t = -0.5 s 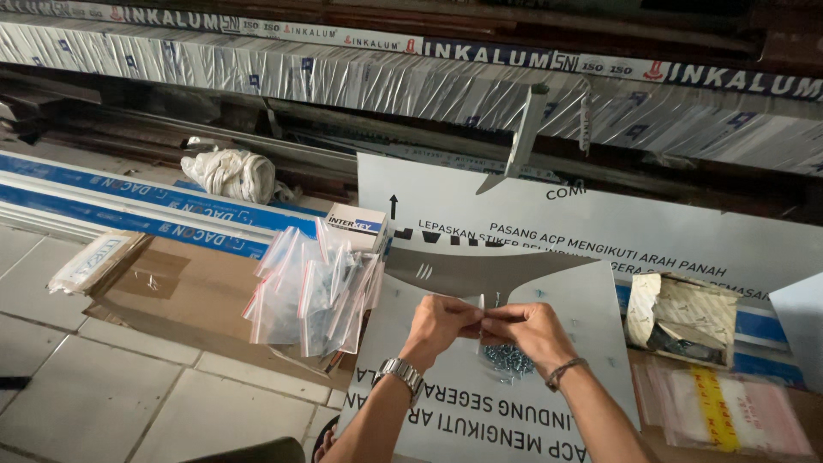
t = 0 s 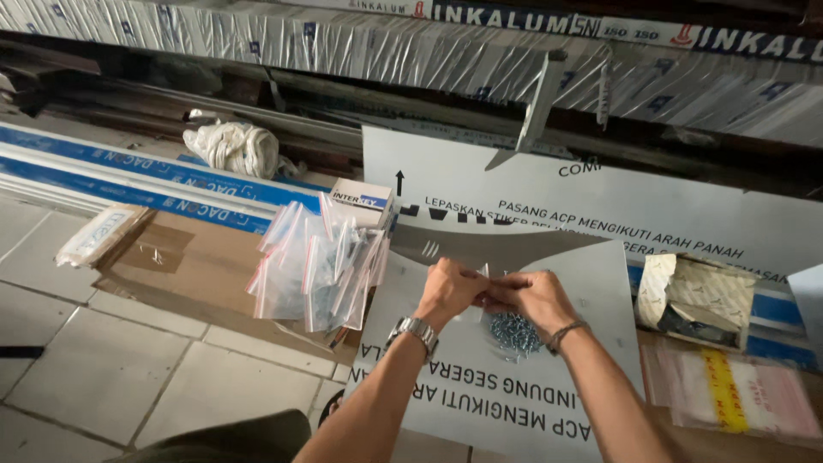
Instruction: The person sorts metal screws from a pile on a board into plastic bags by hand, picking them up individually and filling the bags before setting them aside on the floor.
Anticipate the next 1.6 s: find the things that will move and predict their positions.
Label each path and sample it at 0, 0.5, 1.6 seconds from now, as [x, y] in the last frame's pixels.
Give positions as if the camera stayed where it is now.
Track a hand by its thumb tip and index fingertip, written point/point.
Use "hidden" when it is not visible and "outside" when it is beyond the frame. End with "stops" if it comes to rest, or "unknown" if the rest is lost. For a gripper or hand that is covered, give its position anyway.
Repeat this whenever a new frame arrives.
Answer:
left hand: [485, 281]/[484, 293] [500, 268]/[496, 284] [499, 268]/[482, 280]
right hand: [482, 290]/[483, 285] [494, 277]/[500, 279] [510, 273]/[510, 271]

